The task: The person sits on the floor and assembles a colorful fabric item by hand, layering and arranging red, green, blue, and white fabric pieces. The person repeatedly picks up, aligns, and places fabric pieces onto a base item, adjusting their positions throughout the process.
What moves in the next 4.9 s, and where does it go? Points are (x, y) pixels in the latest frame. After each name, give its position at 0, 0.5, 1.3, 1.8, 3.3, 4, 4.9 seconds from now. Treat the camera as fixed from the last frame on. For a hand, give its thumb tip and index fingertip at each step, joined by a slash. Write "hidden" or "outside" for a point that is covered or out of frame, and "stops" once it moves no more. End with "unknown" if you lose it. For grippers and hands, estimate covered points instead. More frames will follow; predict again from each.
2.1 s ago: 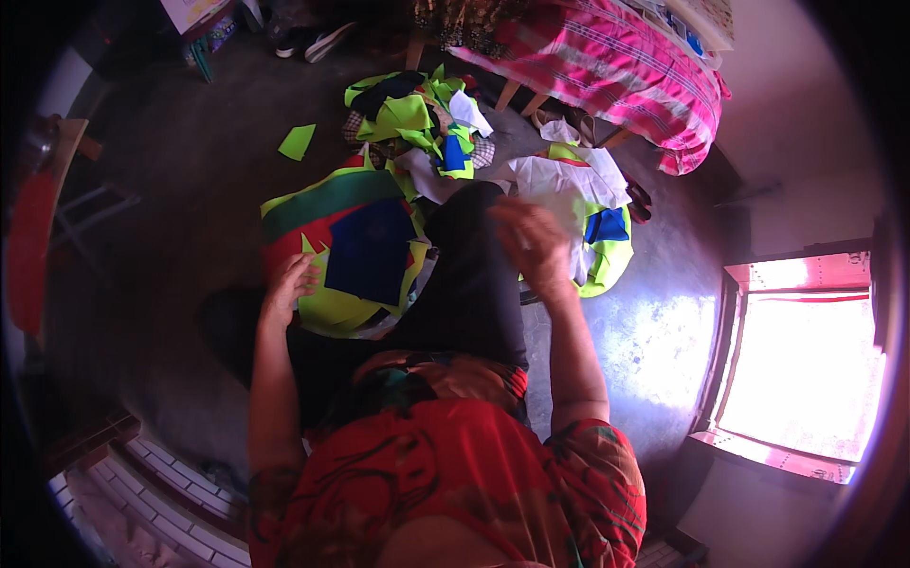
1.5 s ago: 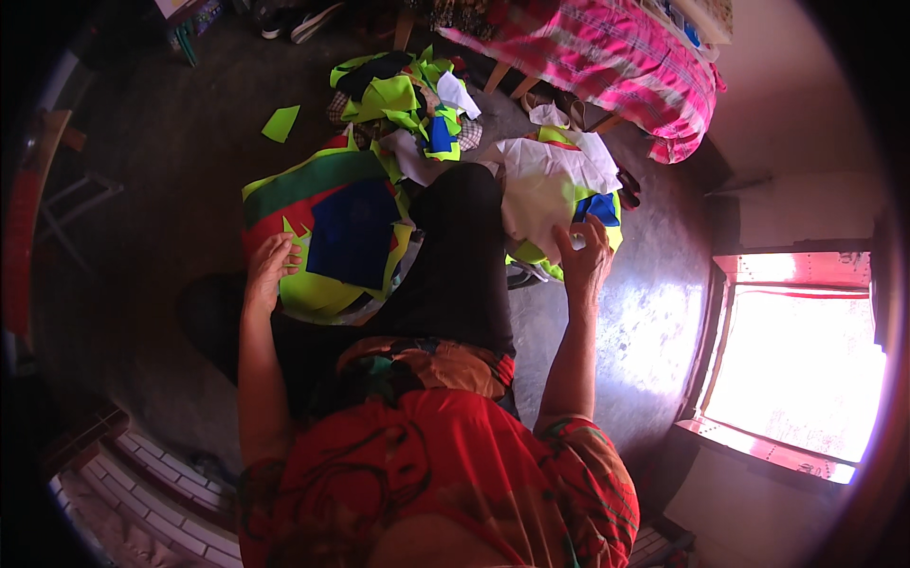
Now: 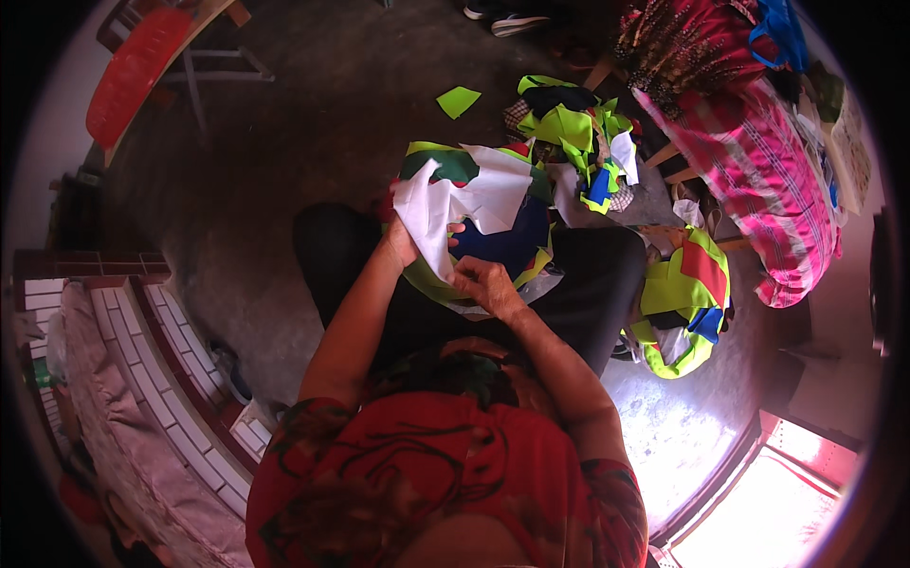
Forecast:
large white fabric piece: (452, 203) (457, 203) (443, 202) (474, 184) (459, 194) (463, 196) (469, 200)
left hand: (411, 181)/(445, 189) (417, 186)/(425, 191) (364, 178)/(369, 181) (347, 136)/(353, 140) (355, 167)/(330, 163) (389, 206)/(373, 167) (402, 201)/(401, 176)
right hand: (452, 279)/(461, 278) (486, 232)/(493, 212) (530, 201)/(534, 199) (592, 174)/(592, 170) (529, 250)/(523, 242) (529, 254)/(525, 242) (520, 250)/(525, 240)

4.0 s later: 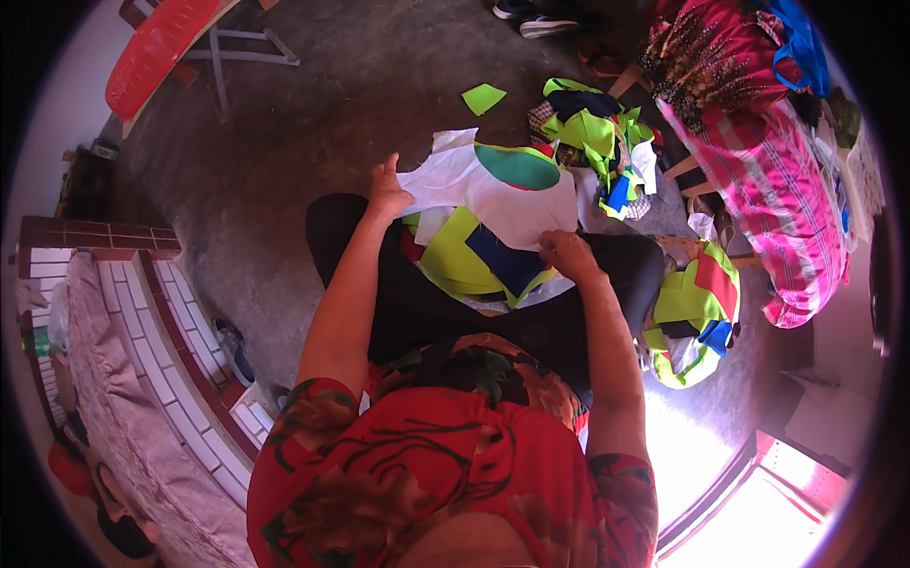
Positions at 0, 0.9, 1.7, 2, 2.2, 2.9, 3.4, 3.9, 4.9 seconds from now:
large white fabric piece: (483, 192) (489, 196) (492, 203) (491, 202) (491, 201) (491, 205) (496, 199) stops
red fabric strip: (717, 283) (717, 283) (717, 283) (717, 283) (717, 283) (717, 283) (717, 283) (713, 278) (730, 248)
left hand: (409, 197)/(395, 157) (422, 192)/(424, 167) (450, 212)/(443, 177) (450, 210)/(438, 175) (452, 211)/(439, 174) (450, 217)/(435, 171) (443, 243)/(454, 187) (443, 242)/(456, 187) (458, 225)/(458, 184)
right hand: (546, 254)/(543, 242) (538, 250)/(543, 240) (525, 237)/(535, 203) (524, 235)/(533, 199) (524, 234)/(533, 198) (518, 234)/(529, 197) (532, 239)/(547, 195) (698, 291)/(725, 260) (751, 265)/(747, 245)

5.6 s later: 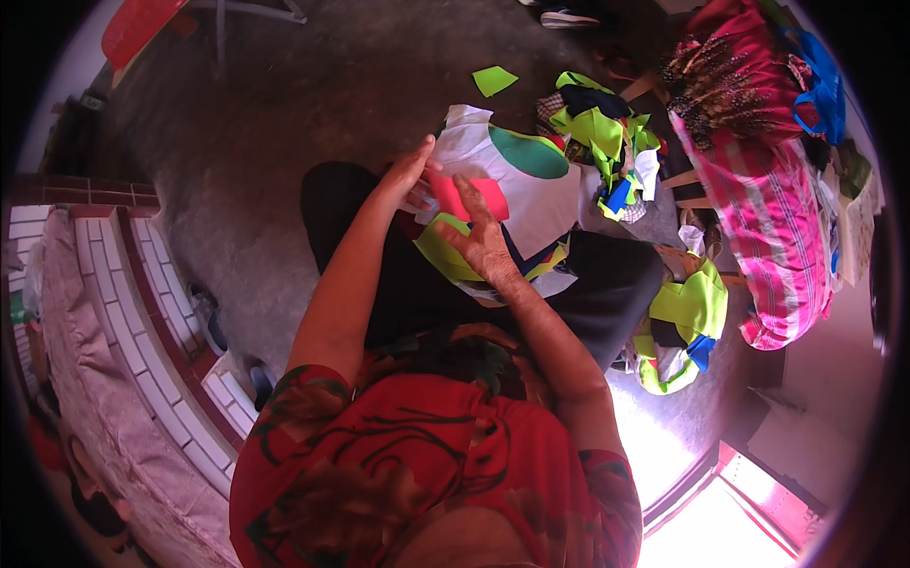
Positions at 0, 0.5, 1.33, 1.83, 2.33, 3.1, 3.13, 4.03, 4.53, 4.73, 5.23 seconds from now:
red fabric strip: (466, 196) (454, 203) (449, 204) (443, 203) (446, 198) (444, 198) (443, 198) (448, 199) (455, 202) (458, 201) (463, 196)
lime green fabric piece: (682, 304) (682, 304) (682, 304) (682, 304) (682, 304) (674, 305) (674, 304) (689, 308) (745, 252) (624, 205) (509, 235)
left hand: (434, 139)/(437, 169) (422, 199)/(426, 179) (414, 194)/(415, 179) (418, 195)/(413, 181) (412, 197)/(409, 177) (413, 197)/(409, 177) (413, 197)/(409, 177) (424, 192)/(413, 174) (456, 176)/(454, 176) (465, 178)/(462, 191) (477, 210)/(454, 221)
right hand: (444, 216)/(454, 184) (509, 225)/(511, 205) (481, 230)/(484, 204) (470, 226)/(475, 196) (554, 227)/(577, 193) (666, 328)/(674, 303) (667, 326)/(674, 304) (722, 322)/(710, 316) (767, 266)/(754, 257) (640, 225)/(630, 227) (470, 254)/(471, 251)

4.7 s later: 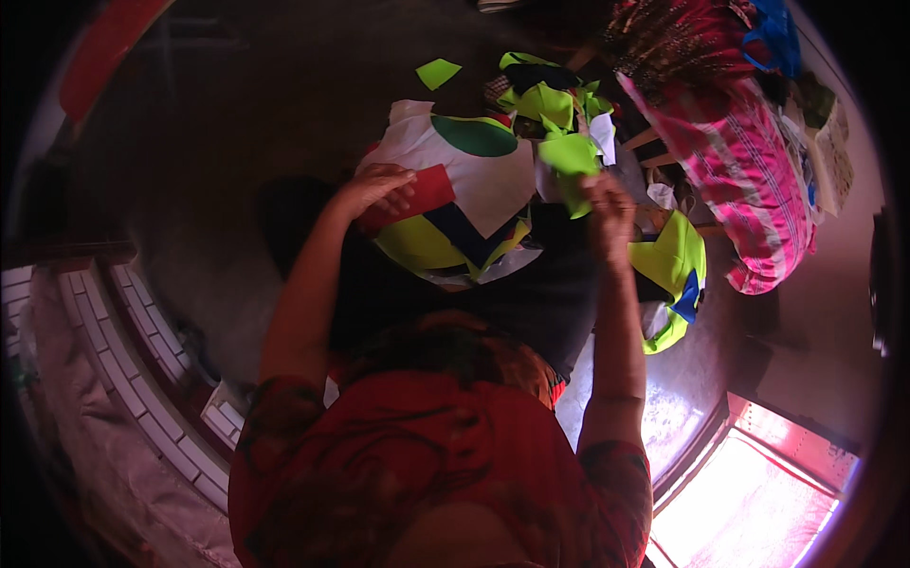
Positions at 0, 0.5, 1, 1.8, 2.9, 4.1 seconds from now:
lime green fabric piece: (572, 166) (467, 219) (466, 229) (454, 233) stops
left hand: (413, 170)/(414, 184) (431, 200)/(412, 215) (410, 227)/(407, 227) (413, 226)/(406, 225) (405, 218)/(398, 213) (404, 213)/(399, 213)
right hand: (591, 183)/(582, 187) (431, 243)/(432, 241) (442, 225)/(435, 226) (469, 221)/(466, 207) (704, 283)/(712, 281) (681, 294)/(675, 301)

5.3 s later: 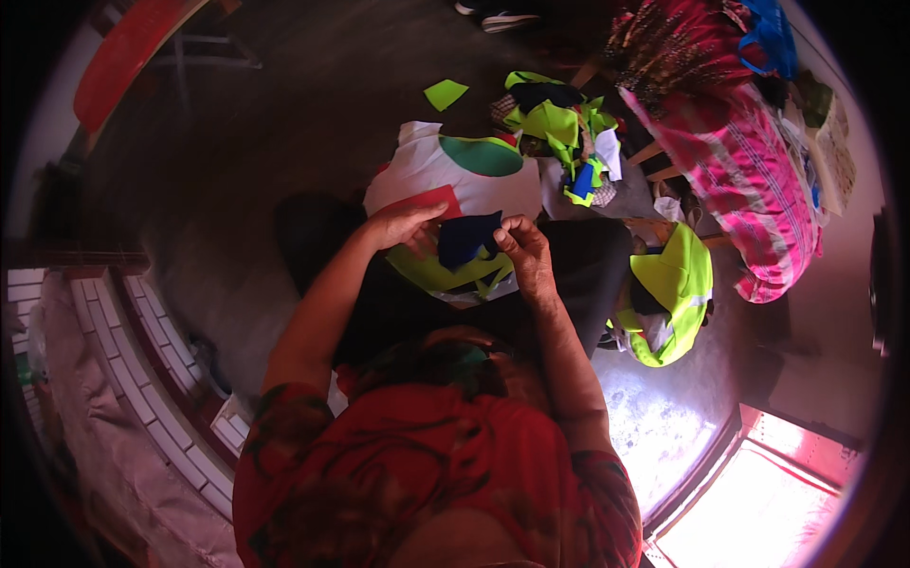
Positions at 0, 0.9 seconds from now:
blue fabric piece: (469, 239) (467, 132)
right hand: (497, 235)/(501, 232) (511, 116)/(502, 122)

